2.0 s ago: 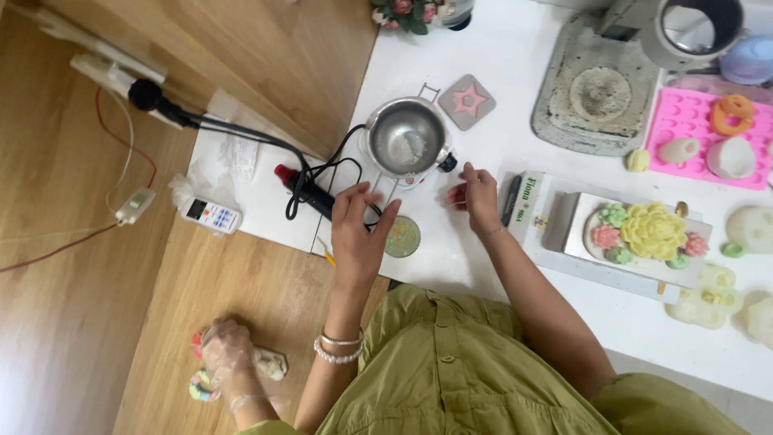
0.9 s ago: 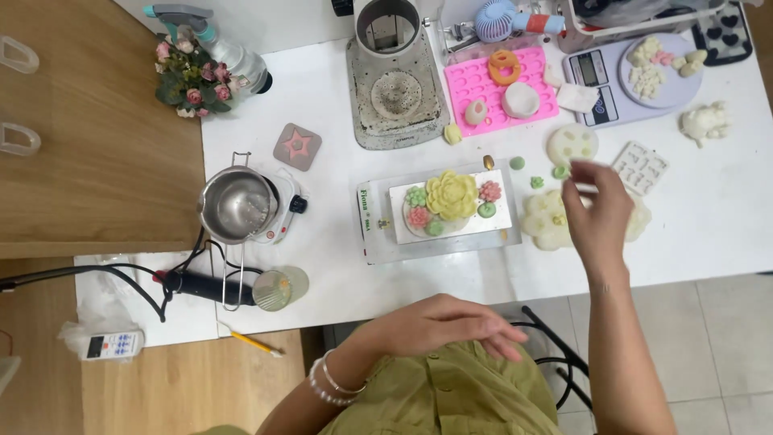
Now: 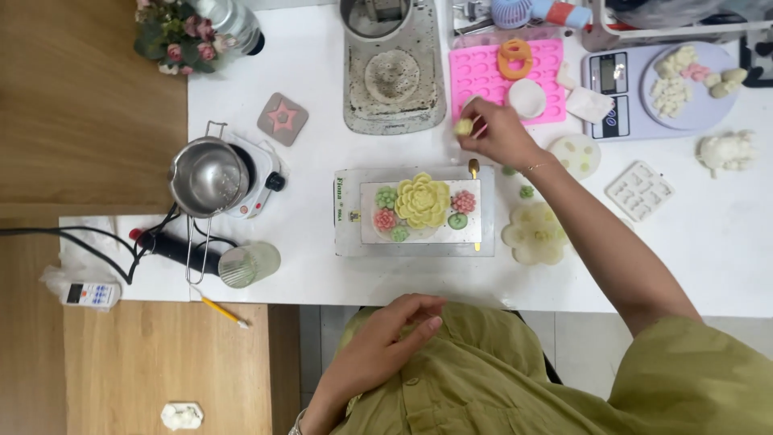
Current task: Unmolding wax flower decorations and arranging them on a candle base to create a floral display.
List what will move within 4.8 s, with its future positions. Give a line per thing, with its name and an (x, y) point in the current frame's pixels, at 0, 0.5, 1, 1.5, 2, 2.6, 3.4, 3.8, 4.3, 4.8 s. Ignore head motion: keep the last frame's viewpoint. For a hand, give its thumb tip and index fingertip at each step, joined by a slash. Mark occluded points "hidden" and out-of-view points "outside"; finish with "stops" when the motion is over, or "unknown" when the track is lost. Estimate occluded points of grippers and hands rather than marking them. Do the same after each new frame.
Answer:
pale yellow oval wax bud: (464, 127) (469, 147) (471, 142) (502, 157) stops
small yellow wax flower: (541, 237) (541, 237) (541, 237) (541, 237) (579, 246) (307, 218) (262, 184) stops
translucent flower-shaped multi-cavity silicone mold: (536, 233) (536, 233) (536, 233) (536, 233) (536, 233) (536, 233) (536, 233) (536, 233) (536, 233) (559, 231)
left hand: (435, 322)/(441, 303) (437, 337)/(441, 315) (434, 337)/(439, 313) (454, 338)/(459, 317) (468, 341)/(478, 320) (294, 240)/(278, 214) (168, 216)/(173, 229) (347, 330)/(359, 305) (445, 310)/(457, 290) (512, 319)/(510, 297)
right hand: (461, 141)/(465, 120) (468, 156)/(474, 142) (469, 152)/(472, 134) (606, 210)/(612, 200) (578, 253)/(581, 246) (377, 235)/(362, 248) (394, 256)/(387, 257) (416, 311)/(407, 303) (594, 256)/(608, 259) (582, 230)/(584, 245)

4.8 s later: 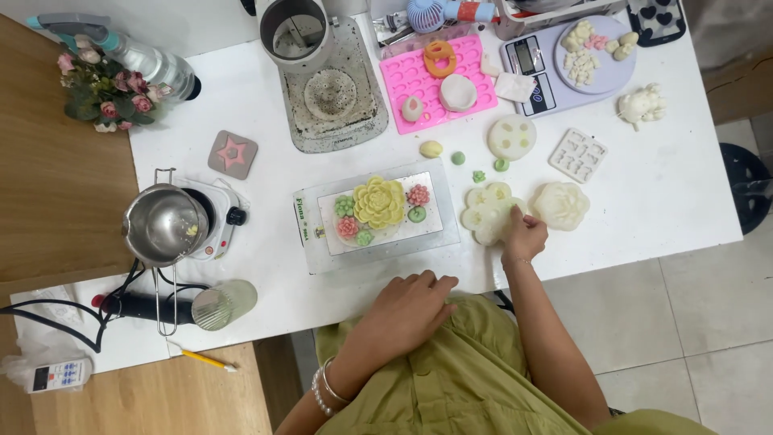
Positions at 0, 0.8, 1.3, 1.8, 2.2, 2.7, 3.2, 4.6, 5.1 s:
translucent flower-shaped multi-cavity silicone mold: (492, 213) (333, 372) (121, 378) (87, 327) (95, 316) (108, 306) (96, 312) (120, 323) (107, 315)
small white wax succulent: hidden (396, 378) (193, 384) (146, 343) (143, 332) (152, 323) (142, 332) (155, 339) (152, 335)
small white wax rose: hidden (395, 324) (183, 345) hidden hidden hidden hidden hidden (151, 302)
left hand: (449, 307)/(445, 287) (357, 310)/(379, 270) (151, 324)/(166, 303) (94, 280)/(126, 282) (95, 275)/(122, 281) (97, 263)/(126, 283) (94, 269)/(126, 273) (145, 279)/(158, 279) (128, 274)/(150, 270)
right hand: (515, 207)/(521, 220) (446, 287)/(441, 261) (182, 290)/(175, 280) (135, 263)/(121, 248) (115, 271)/(119, 265) (137, 244)/(143, 240) (115, 259)/(116, 254) (144, 278)/(150, 270) (118, 246)/(125, 233)

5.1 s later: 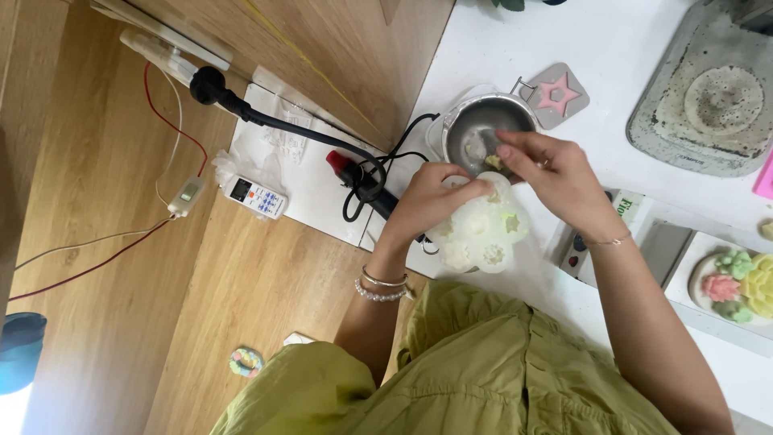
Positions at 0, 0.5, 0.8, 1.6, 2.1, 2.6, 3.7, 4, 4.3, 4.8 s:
translucent flower-shaped multi-cavity silicone mold: (478, 225) (540, 219) (576, 208) (616, 242) (621, 234) (630, 238) (621, 266) (648, 260) (664, 259) (665, 250)
small white wax succulent: (457, 255) (492, 239) (526, 210) (569, 251) (584, 245) (621, 258) (629, 262) (648, 263) (666, 280) (658, 270)
small white wax rose: (476, 224) (539, 224) (575, 210) hidden hidden hidden hidden hidden hidden hidden
left hand: (486, 186)/(484, 188) (509, 186)/(514, 175) (517, 224)/(523, 194) (556, 255)/(565, 222) (571, 250)/(573, 217) (592, 280)/(587, 204) (591, 257)/(589, 215) (602, 250)/(613, 216) (607, 269)/(642, 212) (600, 252)/(621, 224)
right hand: (504, 153)/(498, 139) (571, 192)/(567, 169) (622, 186)/(619, 165) (708, 243)/(772, 212) (576, 280)/(631, 243) (599, 283)/(669, 245) (619, 285)/(652, 253) (623, 287)/(694, 260) (641, 292)/(705, 271) (640, 278)/(711, 260)

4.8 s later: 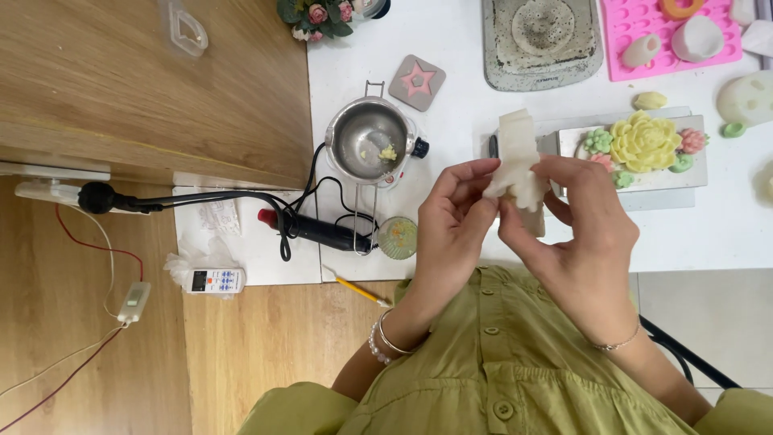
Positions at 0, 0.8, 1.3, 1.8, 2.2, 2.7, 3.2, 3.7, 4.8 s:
translucent flower-shaped multi-cavity silicone mold: (519, 172) (501, 191) (504, 186) (532, 194) (475, 212) (513, 224) (498, 228) (515, 228) (579, 201)
small white wax succulent: (523, 190) (508, 212) (522, 206) (652, 203) (751, 193) (684, 153) (662, 148) (656, 151) (647, 155)
left hand: (484, 196)/(489, 166) (483, 203)/(486, 200) (484, 203)/(494, 198) (495, 214)/(497, 210) (449, 228)/(451, 224) (486, 240)/(486, 236) (473, 248)/(473, 245) (483, 249)/(485, 242) (553, 249)/(518, 199)
right hand: (507, 203)/(540, 165) (495, 232)/(507, 190) (510, 223)/(526, 182) (664, 228)/(662, 178) (743, 205)/(760, 180) (669, 164)/(697, 146) (647, 161)/(674, 141) (645, 166)/(675, 146) (649, 210)/(620, 170)

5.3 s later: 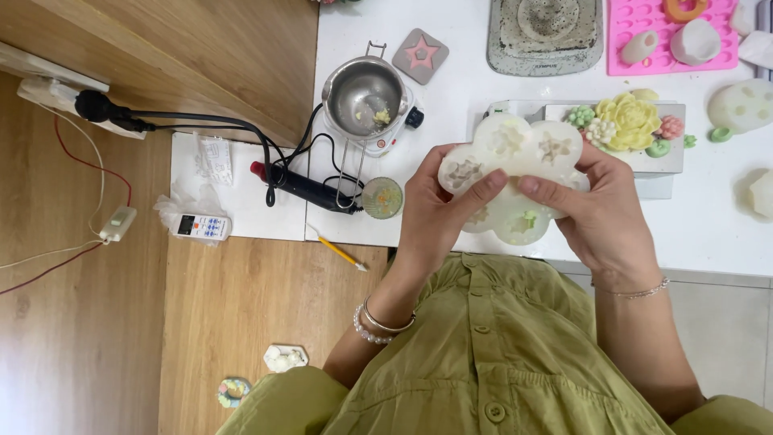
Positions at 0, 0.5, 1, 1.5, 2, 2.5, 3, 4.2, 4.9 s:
translucent flower-shaped multi-cavity silicone mold: (513, 178) (521, 187) (502, 181) (523, 201) (591, 165) (702, 185) (751, 240) outside outside
small white wax rose: (522, 171) (527, 188) (511, 180) (543, 192) (587, 181) outside outside outside outside
left hand: (498, 179)/(483, 152) (489, 174)/(499, 154) (481, 163)/(455, 130) (518, 164)/(485, 136) (555, 157)/(556, 147) (657, 173)/(642, 161) (740, 234)/(722, 236) outside outside
right hand: (530, 182)/(532, 148) (573, 173)/(535, 164) (530, 177)/(555, 130) (536, 211)/(541, 170) (598, 196)/(610, 162) outside outside outside outside

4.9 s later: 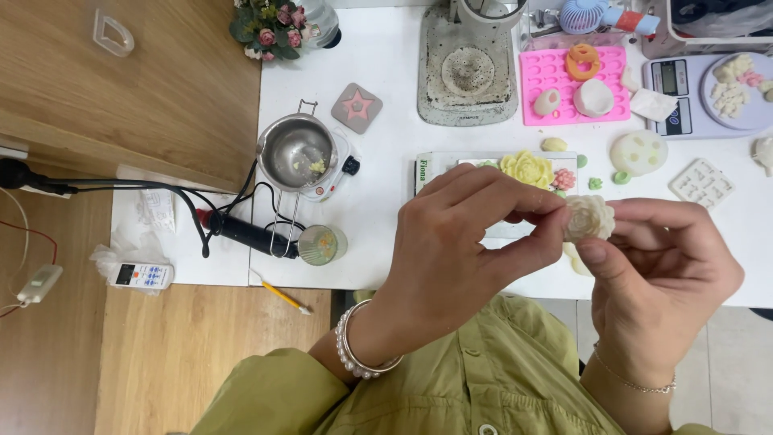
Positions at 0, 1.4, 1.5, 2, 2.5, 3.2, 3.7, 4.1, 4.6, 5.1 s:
small white wax rose: (587, 219) (470, 154) (472, 163) (492, 157) (508, 153) (508, 143) (556, 150) (601, 242) (587, 207) (585, 203)
left hand: (559, 223)/(548, 213) (486, 172)/(475, 137) (480, 174)/(470, 144) (485, 169)/(496, 142) (496, 162)/(516, 140) (503, 155)/(510, 128) (551, 170)/(566, 137) (582, 285)/(589, 234) (489, 219)/(498, 221) (493, 239)/(488, 236)
right hand: (587, 231)/(619, 213) (585, 176)/(590, 164) (543, 197)/(562, 163) (499, 192)/(519, 171) (502, 194)/(525, 174) (536, 192)/(561, 162) (635, 200)/(641, 183) (613, 245)/(611, 233) (592, 205)/(597, 200) (554, 155)/(568, 142)

